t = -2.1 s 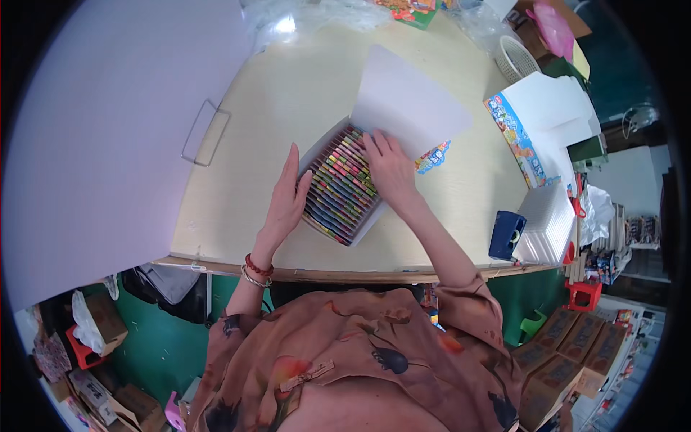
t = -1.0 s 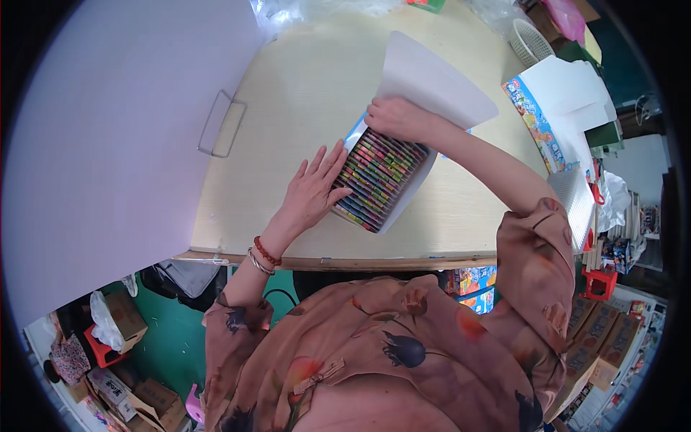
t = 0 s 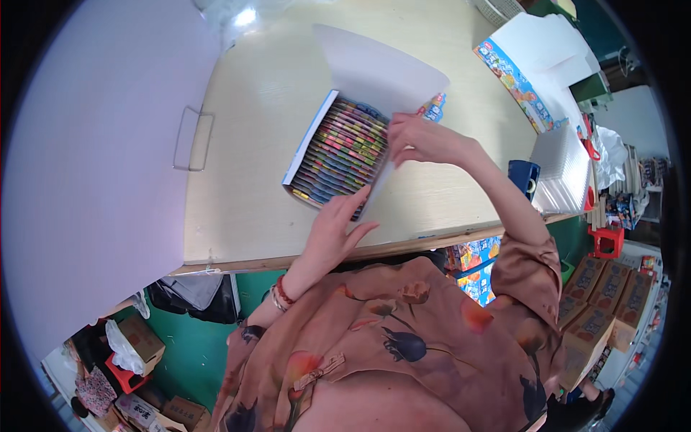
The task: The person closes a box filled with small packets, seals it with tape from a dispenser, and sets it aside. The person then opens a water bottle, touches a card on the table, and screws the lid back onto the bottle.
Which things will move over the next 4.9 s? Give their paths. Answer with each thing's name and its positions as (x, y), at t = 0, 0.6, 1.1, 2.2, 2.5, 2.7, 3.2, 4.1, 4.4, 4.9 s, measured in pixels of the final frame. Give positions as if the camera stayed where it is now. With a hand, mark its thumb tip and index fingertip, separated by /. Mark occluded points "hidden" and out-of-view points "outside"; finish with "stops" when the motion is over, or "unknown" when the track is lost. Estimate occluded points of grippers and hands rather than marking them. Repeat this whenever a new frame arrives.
blue candy display box: (340, 154) (343, 154) (352, 144) (360, 134) (359, 134) (363, 134) (359, 134) (355, 130) stops
left hand: (366, 221)/(369, 187) (356, 218)/(357, 188) (394, 194)/(391, 160) (328, 155)/(320, 128) (338, 182)/(328, 143) (334, 178)/(330, 142) (332, 189)/(331, 170) (354, 184)/(369, 174) stops
right hand: (399, 167)/(402, 160) (358, 186)/(399, 142) (377, 99)/(379, 98) (406, 131)/(394, 111) (398, 178)/(397, 141) (401, 171)/(399, 140) (401, 175)/(396, 162) (382, 185)/(388, 170) (454, 177)/(460, 169) (536, 202)/(532, 207)

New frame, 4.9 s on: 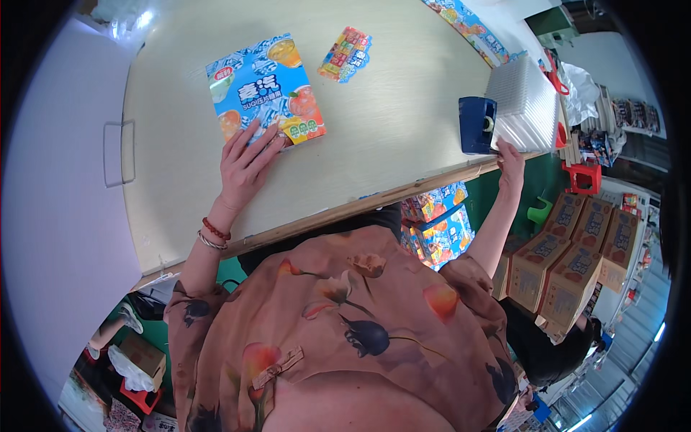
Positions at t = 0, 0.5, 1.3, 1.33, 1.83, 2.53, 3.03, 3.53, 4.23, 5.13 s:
blue candy display box: (266, 94) (270, 94) (272, 96) (272, 95) (272, 94) (271, 100) (418, 178) (465, 294) (439, 279) hidden
small colorful card: (345, 54) (345, 54) (345, 54) (345, 54) (345, 54) (345, 54) (345, 54) (345, 54) (345, 54) (332, 45)
piece of clear tape: hidden (480, 162) (304, 145) (304, 145) hidden hidden hidden hidden hidden hidden
left hand: (273, 151)/(281, 137) (278, 153)/(286, 138) (292, 153)/(295, 129) (293, 153)/(295, 128) (304, 147)/(296, 131) (241, 141)/(214, 125) (358, 245)/(376, 189) (471, 431)/outside (468, 387)/(563, 392) (408, 224)/(431, 213)
right hand: (499, 141)/(495, 147) (480, 162)/(477, 164) (310, 148)/(306, 152) (310, 149)/(306, 152) (312, 157)/(303, 150) (302, 76)/(297, 78) (446, 213)/(453, 176) (468, 316)/(468, 312) (435, 294)/(446, 294) (309, 65)/(325, 34)

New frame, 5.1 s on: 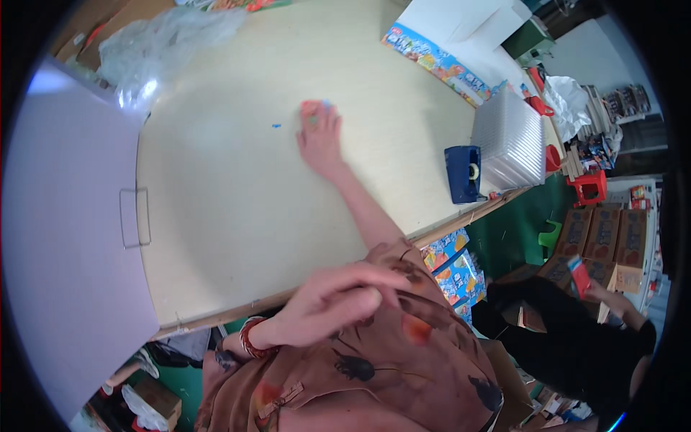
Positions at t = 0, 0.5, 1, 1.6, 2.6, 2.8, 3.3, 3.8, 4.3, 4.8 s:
small colorful card: (316, 114) (350, 97) (380, 88) (387, 95) stops
dark water bottle: hidden hidden hidden hidden (510, 75) (352, 136) (261, 258) (296, 252) (318, 240) (299, 249)
red bottle lid with strap: (537, 105) (537, 105) (537, 105) (537, 105) (515, 66) (396, 115) (264, 227) (315, 218) (342, 216) (331, 229)
left hand: (372, 299)/(399, 285) (263, 192)/(240, 167) unknown
right hand: (299, 136)/(310, 104) (350, 130)/(344, 100) (378, 109)/(387, 89) (387, 118)/(395, 97) (500, 68)/(521, 53) (373, 134)/(392, 100) (244, 244)/(252, 213) (319, 253)/(287, 176) (350, 208)/(331, 167) (335, 267)/(296, 214)

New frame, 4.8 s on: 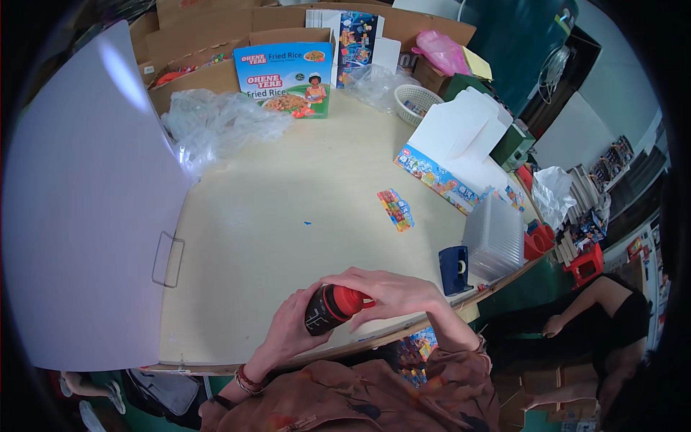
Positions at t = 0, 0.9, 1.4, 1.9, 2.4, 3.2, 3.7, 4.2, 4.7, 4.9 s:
dark water bottle: (324, 309) (331, 377) (285, 380) (234, 396) (210, 416) outside outside (269, 379) (328, 242) (332, 229)
red bottle lid with strap: (349, 298) (518, 353) (512, 356) (492, 351) (491, 341) (500, 335) (500, 343) (477, 336) (358, 205) (354, 194)
left hand: (330, 328)/(320, 281) (339, 358)/(316, 337) (331, 374)/(252, 375) (366, 371)/outside unknown
right hand: (351, 322)/(328, 281) (506, 399)/(520, 305) (505, 404)/(519, 307) (497, 407)/(484, 331) (495, 410)/(483, 332) (498, 408)/(495, 336) (494, 416)/(497, 342) (488, 406)/(472, 311) (363, 208)/(348, 184) (357, 199)/(338, 174)

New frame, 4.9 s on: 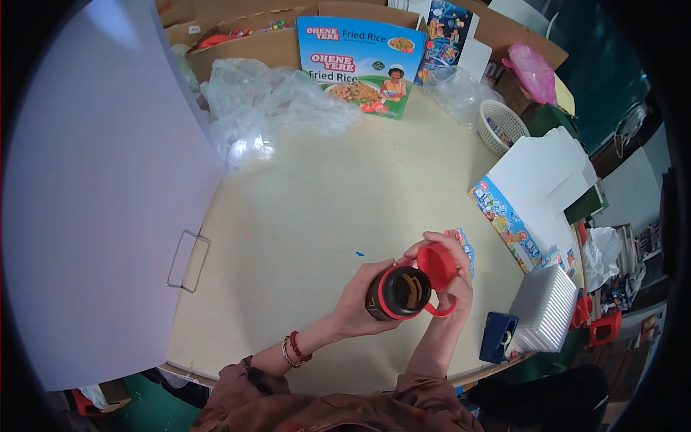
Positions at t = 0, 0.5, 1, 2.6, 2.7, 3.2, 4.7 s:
dark water bottle: (395, 294) (414, 245) (435, 244) (449, 268) (448, 268) (454, 280) (453, 276)
left hand: (405, 313)/(390, 261) (415, 280)/(400, 201) (432, 275)/(429, 196) (422, 294)/(457, 252) unknown
right hand: (443, 287)/(424, 234) (429, 324)/(433, 209) (436, 284)/(466, 205) (487, 275)/(509, 217) (497, 272)/(506, 217) (535, 255)/(481, 266) (502, 273)/(508, 237)

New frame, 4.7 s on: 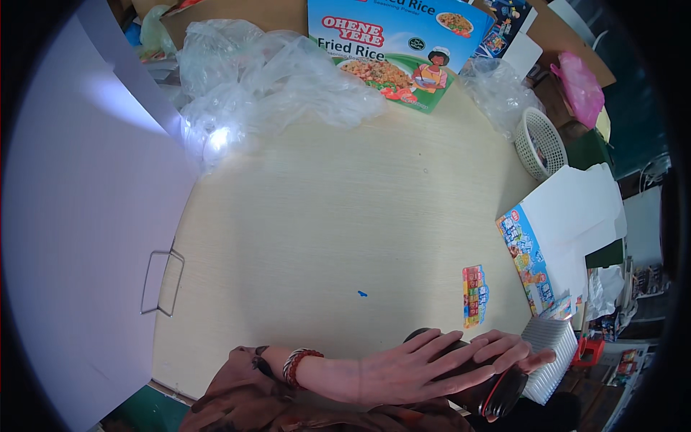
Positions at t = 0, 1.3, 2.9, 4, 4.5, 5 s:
dark water bottle: (472, 376) (471, 371) (472, 371) (476, 378) (471, 366) (455, 411)
red bottle lid with strap: hidden hidden hidden hidden (492, 333) (454, 330)
left hand: (426, 403)/(486, 365) (434, 383)/(486, 359) (437, 385)/(486, 358) (439, 380)/(484, 371) (437, 390)/(466, 310) outside/(491, 389)
right hand: (523, 379)/(547, 358) (556, 357)/(499, 373) (523, 382)/(537, 350) (521, 385)/(558, 355) (550, 347)/(557, 296) (493, 286)/(498, 262)

